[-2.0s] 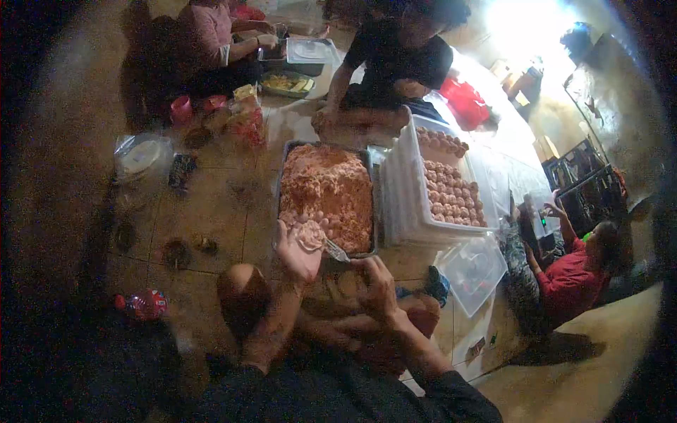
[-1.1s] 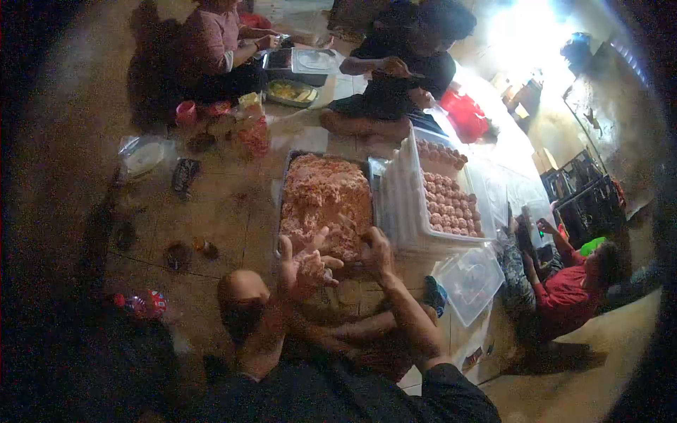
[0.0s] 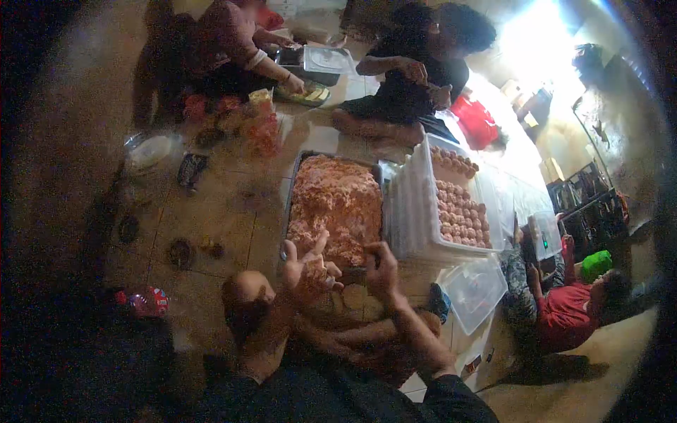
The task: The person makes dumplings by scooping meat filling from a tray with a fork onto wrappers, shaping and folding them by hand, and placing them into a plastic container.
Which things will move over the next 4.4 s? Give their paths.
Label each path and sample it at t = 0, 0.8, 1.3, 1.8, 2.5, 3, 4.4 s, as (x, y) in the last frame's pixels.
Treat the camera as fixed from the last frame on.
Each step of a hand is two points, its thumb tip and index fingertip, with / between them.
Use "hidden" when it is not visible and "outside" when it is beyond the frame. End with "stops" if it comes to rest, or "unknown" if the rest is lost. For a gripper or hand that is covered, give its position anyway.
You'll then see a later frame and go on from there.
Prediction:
metal fork: (362, 245) (359, 250) (366, 271) (354, 276) (372, 282) (366, 277) (386, 255)
meat-filled dumpling: (316, 274) (319, 259) (332, 270) (332, 279) (346, 253) (337, 256) (306, 257)
left hand: (283, 241)/(331, 233) (289, 241)/(324, 234) (311, 239)/(343, 244) (336, 246)/(362, 262) (347, 254)/(362, 245) (329, 252)/(346, 243) (319, 264)/(328, 247)
right hand: (364, 254)/(366, 251) (366, 267)/(372, 253) (377, 288)/(379, 278) (361, 278)/(354, 268) (377, 283)/(370, 282) (375, 280)/(369, 278) (391, 260)/(389, 259)

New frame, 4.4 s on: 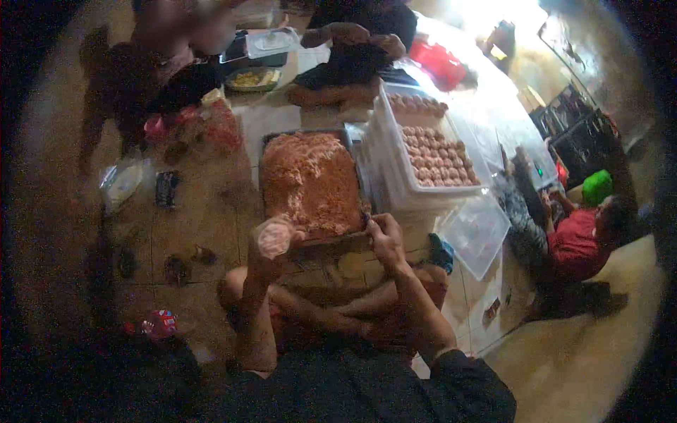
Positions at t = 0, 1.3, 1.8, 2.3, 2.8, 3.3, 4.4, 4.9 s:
metal fork: (366, 216) (350, 212) (350, 207) (349, 199) (348, 226) (337, 238) (325, 245) (343, 213)
meat-filled dumpling: (274, 239) (292, 237) (306, 246) (284, 245) (294, 233) (296, 228) (305, 244) (294, 250)
left hand: (287, 242)/(295, 223) (290, 249)/(310, 232) (308, 249)/(320, 243) (296, 254)/(299, 241) (319, 237)/(310, 223) (309, 230)/(298, 218) (316, 240)/(309, 234) (303, 255)/(308, 246)
right hand: (372, 220)/(371, 219) (361, 224)/(360, 218) (356, 217)/(357, 212) (355, 204)/(352, 198) (355, 236)/(349, 233) (346, 252)/(340, 247) (347, 255)/(343, 247) (349, 222)/(351, 213)

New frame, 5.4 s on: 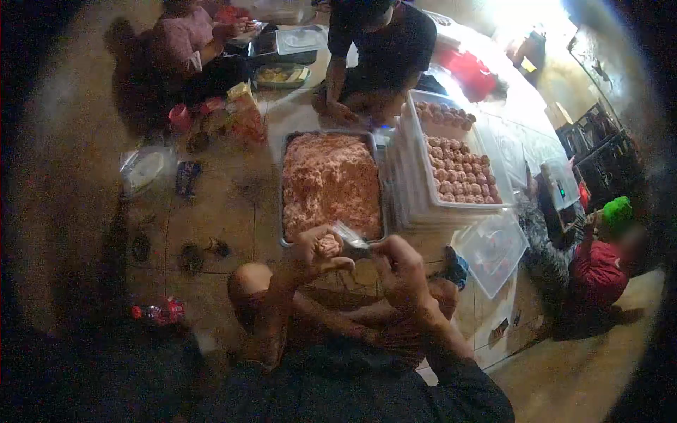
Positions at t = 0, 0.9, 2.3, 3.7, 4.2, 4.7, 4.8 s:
metal fork: (358, 242) (351, 248) (347, 254) (373, 229) stops
meat-filled dumpling: (328, 245) (316, 243) (320, 249) (489, 201) (476, 169) (468, 150) (466, 152)
left hand: (339, 252)/(333, 243) (340, 251)/(329, 241) (337, 248)/(329, 246) (341, 252)/(342, 234) (296, 259)/(296, 248) (299, 248)/(300, 242) (301, 247)/(302, 240)
right hand: (376, 258)/(373, 251) (365, 263)/(366, 257) (361, 267)/(361, 262) (482, 202)/(484, 192) (487, 148)/(488, 144) (472, 145)/(466, 140) (472, 147)/(465, 140)

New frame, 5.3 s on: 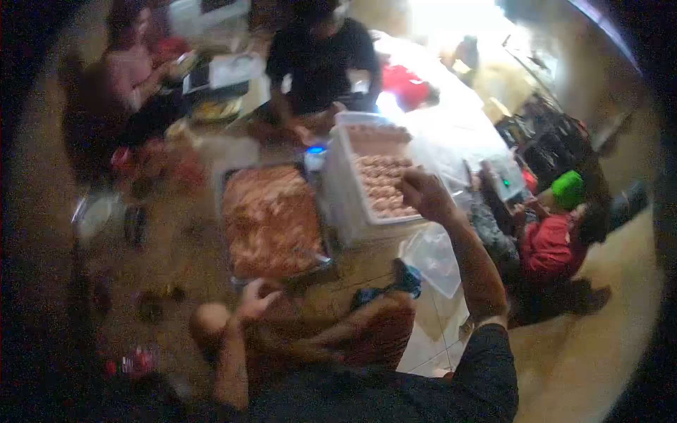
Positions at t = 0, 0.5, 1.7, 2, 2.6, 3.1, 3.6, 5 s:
metal fork: (319, 257) hidden (286, 234) (291, 253) (291, 285) (286, 284) (284, 279) (291, 237)
round dumpling wrapper: hidden hidden (272, 304) (272, 270) (250, 276) (262, 288) (269, 284) (257, 284)
left hand: (280, 292)/(277, 286) (327, 314)/(328, 299) (263, 293)/(284, 288) (233, 258)/(270, 253) (217, 263)/(252, 251) (230, 261)/(273, 265) (251, 274)/(268, 256) (216, 267)/(242, 244)
right hand: (399, 186)/(399, 189) (300, 251)/(301, 248) (301, 231)/(295, 225) (309, 259)/(307, 258) (310, 293)/(308, 286) (309, 288)/(304, 278) (309, 288)/(298, 279) (296, 238)/(296, 233)

